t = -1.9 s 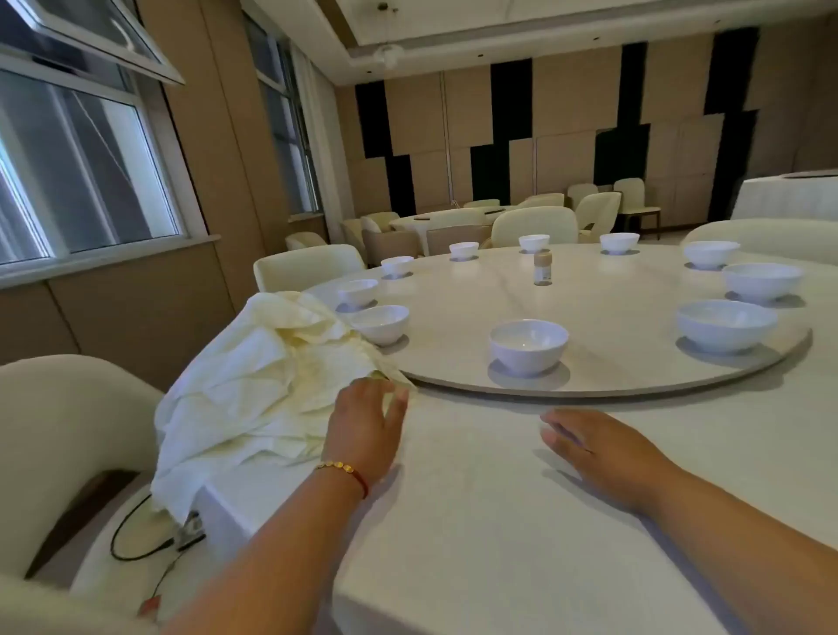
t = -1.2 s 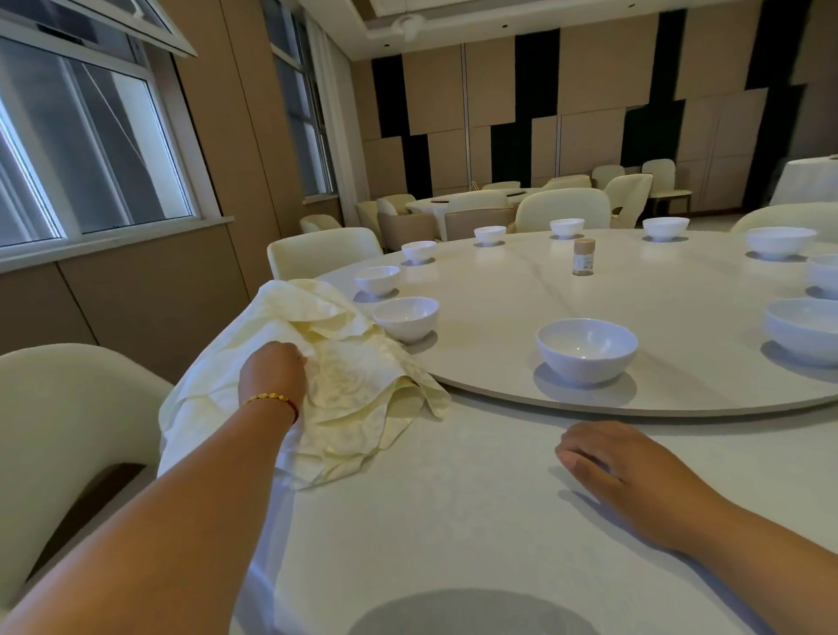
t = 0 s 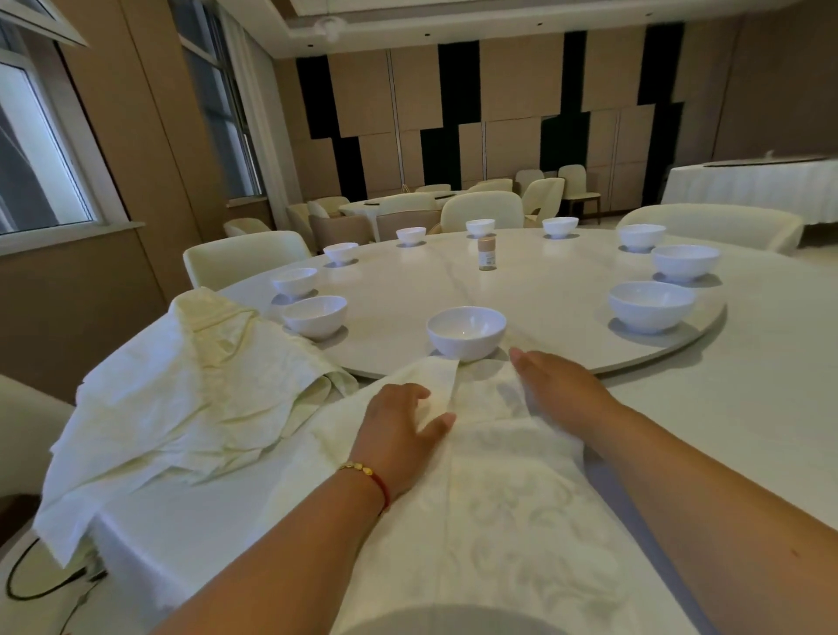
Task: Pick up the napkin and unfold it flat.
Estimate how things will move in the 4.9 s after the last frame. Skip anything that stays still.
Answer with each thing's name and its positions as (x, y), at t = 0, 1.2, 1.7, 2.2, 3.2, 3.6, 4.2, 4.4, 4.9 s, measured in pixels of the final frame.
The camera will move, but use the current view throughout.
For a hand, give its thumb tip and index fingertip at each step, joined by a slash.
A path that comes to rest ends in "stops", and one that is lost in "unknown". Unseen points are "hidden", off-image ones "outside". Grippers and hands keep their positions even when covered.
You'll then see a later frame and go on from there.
cream patterned cloth napkin: (471, 504) (475, 522) (483, 522) (454, 529) (430, 468) (462, 470) (449, 475) (431, 478) (454, 473)
left hand: (450, 411)/(431, 394) (416, 393)/(406, 419) (292, 370)/(302, 390) (431, 441)/(422, 418) (414, 406)/(408, 414) (452, 425)/(452, 432) (370, 425)/(342, 429) (331, 436)/(290, 458) (476, 573)/(459, 531)
right hand: (513, 350)/(513, 371) (480, 411)/(509, 420) (514, 368)/(541, 399) (450, 341)/(455, 370) (458, 350)/(486, 383) (503, 359)/(531, 368) (537, 353)/(573, 363) (504, 368)/(539, 386) (492, 407)/(511, 390)

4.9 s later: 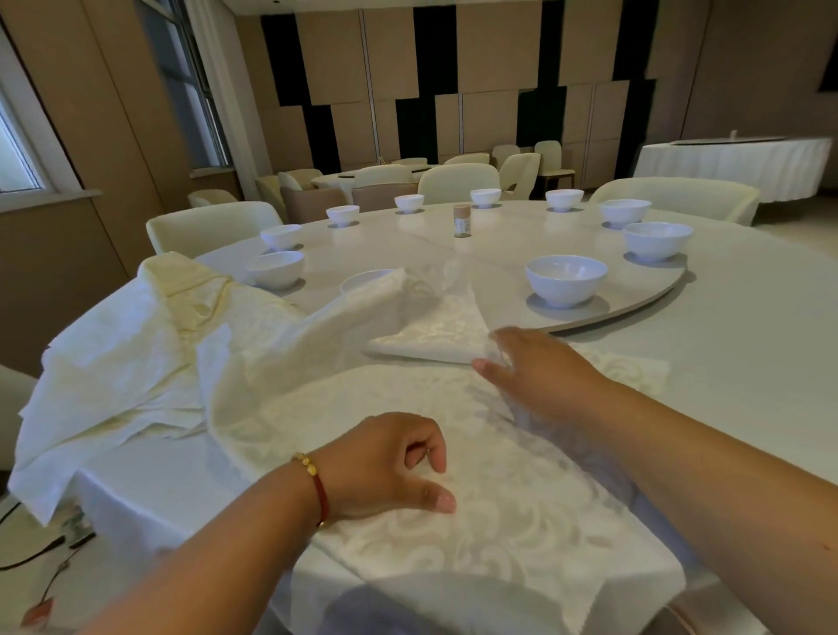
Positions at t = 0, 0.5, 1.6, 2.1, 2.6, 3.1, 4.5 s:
cream patterned cloth napkin: (439, 412) (449, 417) (494, 432) (473, 439) (426, 445) (421, 424) (422, 412)
left hand: (460, 501)/(443, 466) (476, 440)/(447, 444) (415, 426)/(371, 440) (346, 421)/(352, 428) (279, 447)/(266, 440) (200, 384)/(178, 401) (413, 497)/(417, 468)
right hand: (473, 357)/(490, 344) (491, 321)/(502, 316) (551, 342)/(607, 378) (535, 351)/(558, 365) (478, 343)/(495, 359) (509, 295)/(515, 319) (462, 314)/(481, 319)

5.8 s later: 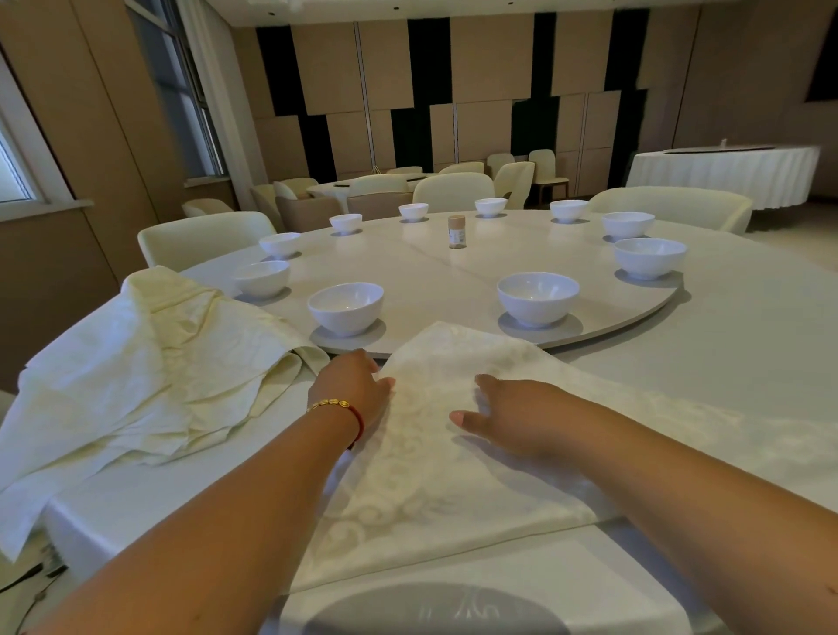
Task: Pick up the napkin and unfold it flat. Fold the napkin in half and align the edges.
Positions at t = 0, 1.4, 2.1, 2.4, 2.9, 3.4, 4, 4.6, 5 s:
cream patterned cloth napkin: (465, 458) (469, 463) (453, 457) (444, 444) (437, 445) (440, 445) (447, 450) (428, 523) (442, 514)
left hand: (388, 376)/(375, 371) (419, 384)/(406, 376) (253, 426)/(246, 440) (207, 499)/(218, 500) (188, 465)/(165, 497) outside/(224, 565) (202, 424)/(195, 444) (306, 388)/(290, 408) (350, 390)/(330, 387)
right hand: (452, 411)/(478, 387) (451, 431)/(456, 388) (409, 430)/(430, 404) (325, 438)/(369, 419) (321, 448)/(345, 423) (320, 456)/(343, 424) (320, 535)/(355, 546) (374, 451)/(400, 456) (397, 449)/(412, 437)

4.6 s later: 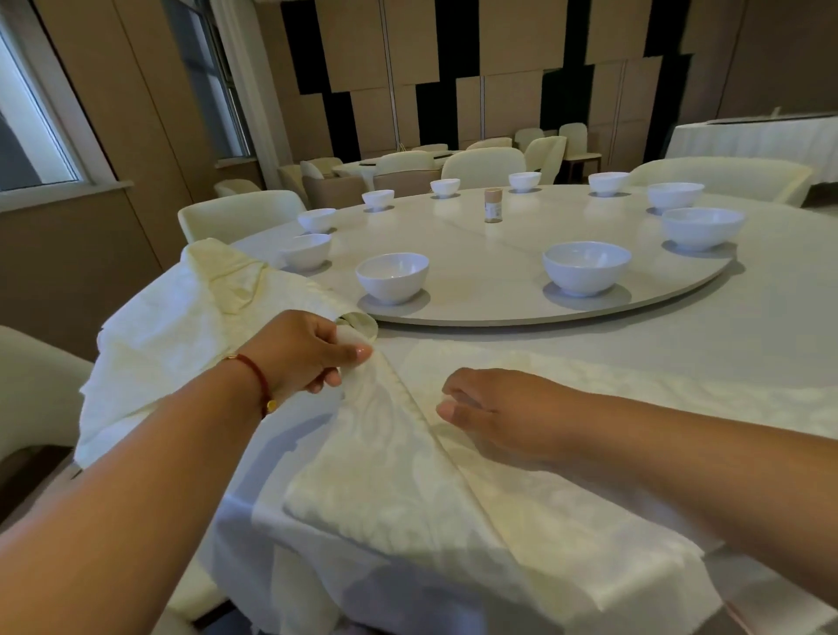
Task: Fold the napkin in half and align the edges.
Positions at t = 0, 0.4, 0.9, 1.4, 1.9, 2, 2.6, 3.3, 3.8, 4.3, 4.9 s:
cream patterned cloth napkin: (484, 471) (495, 466) (501, 454) (507, 455) (524, 448) (526, 449) (534, 447) (537, 442) (491, 447) (490, 452) (485, 452)
left hand: (366, 345)/(350, 364) (402, 351)/(385, 347) (423, 346)/(402, 352) (427, 346)/(402, 350) (440, 360)/(420, 365) (453, 370)/(419, 359) (463, 377)/(425, 350) (465, 376)/(423, 347) (416, 352)/(421, 369) (418, 349)/(423, 356) (421, 359)/(441, 364)
right hand: (435, 402)/(455, 410) (454, 403)/(463, 396) (464, 367)/(454, 381) (456, 382)/(448, 365) (485, 441)/(464, 470) (492, 411)/(491, 443) (584, 378)/(609, 367) (713, 318)/(698, 320) (482, 344)/(501, 343) (456, 350)/(472, 354) (441, 418)/(421, 395)

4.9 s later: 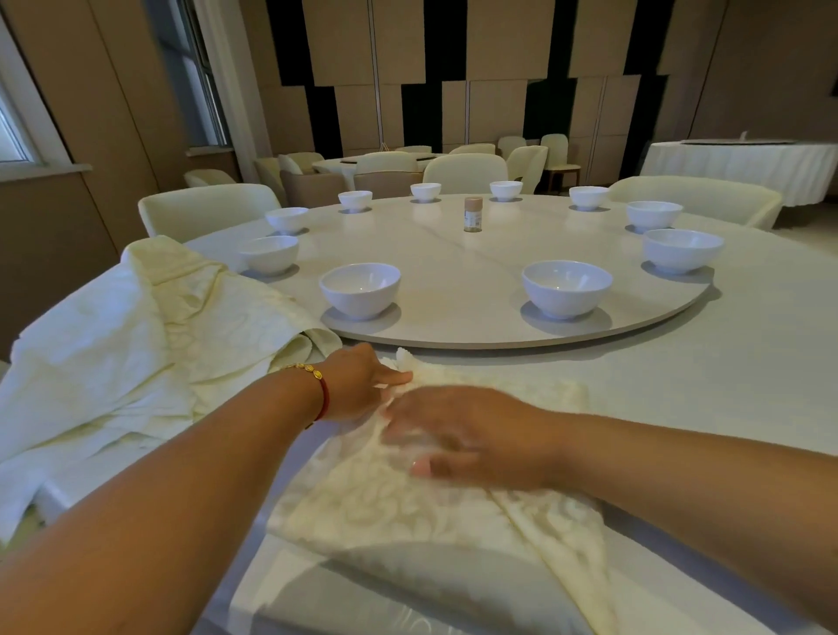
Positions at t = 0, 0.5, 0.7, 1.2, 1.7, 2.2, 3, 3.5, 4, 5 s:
cream patterned cloth napkin: (452, 498) (457, 491) (456, 491) (451, 484) (446, 362) (495, 407) (490, 529) (483, 523) (481, 447) (506, 449)
left hand: (386, 385)/(409, 390) (384, 410)/(411, 376) (385, 411)/(412, 371) (388, 411)/(348, 407) (393, 260)/(363, 280) (468, 360)/(375, 363) (458, 499)/(402, 500) (451, 507)/(403, 490) (456, 429)/(426, 366) (495, 438)/(490, 405)
right hand: (402, 467)/(382, 434) (450, 436)/(428, 423) (474, 392)/(476, 370) (475, 397)/(493, 397) (499, 272)/(513, 277) (580, 376)/(639, 374) (560, 480)/(614, 494) (540, 494)/(553, 474) (527, 428)/(521, 374) (451, 380)/(449, 377)

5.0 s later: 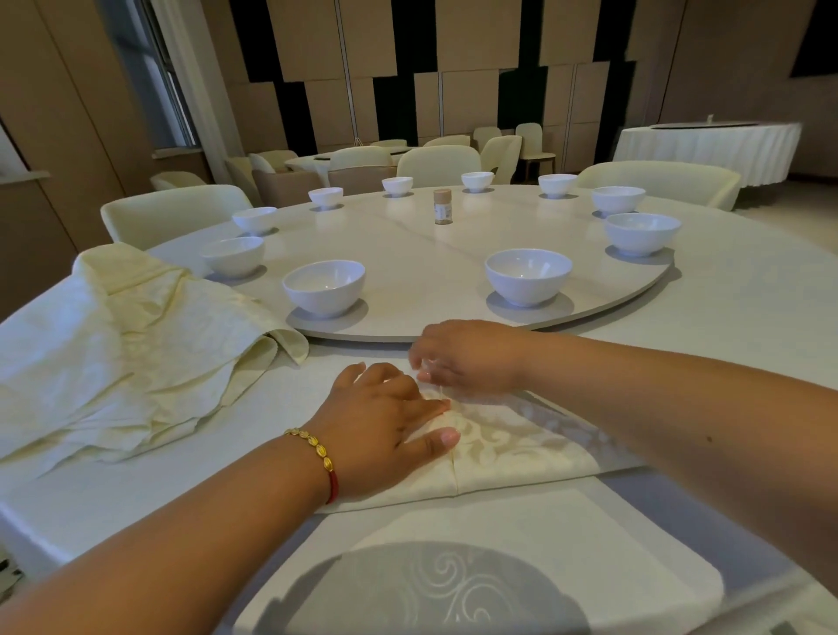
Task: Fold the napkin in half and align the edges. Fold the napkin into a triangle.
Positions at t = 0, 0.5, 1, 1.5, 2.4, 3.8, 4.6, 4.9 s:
cream patterned cloth napkin: (471, 439) (422, 462) (420, 460) (422, 456) (414, 470) (405, 402) (391, 391) (394, 392)
left hand: (453, 429)/(456, 397) (453, 417)/(453, 411) (476, 467)/(458, 400) (469, 466)/(456, 397) (387, 402)/(388, 366) (370, 389)/(355, 422) (350, 371)/(342, 387) (354, 373)/(341, 386)
right hand: (417, 374)/(416, 371) (441, 372)/(474, 391) (459, 365)/(490, 394) (458, 366)/(492, 376) (451, 453)/(430, 388) (438, 413)/(417, 394) (424, 380)/(448, 387) (421, 377)/(447, 372)

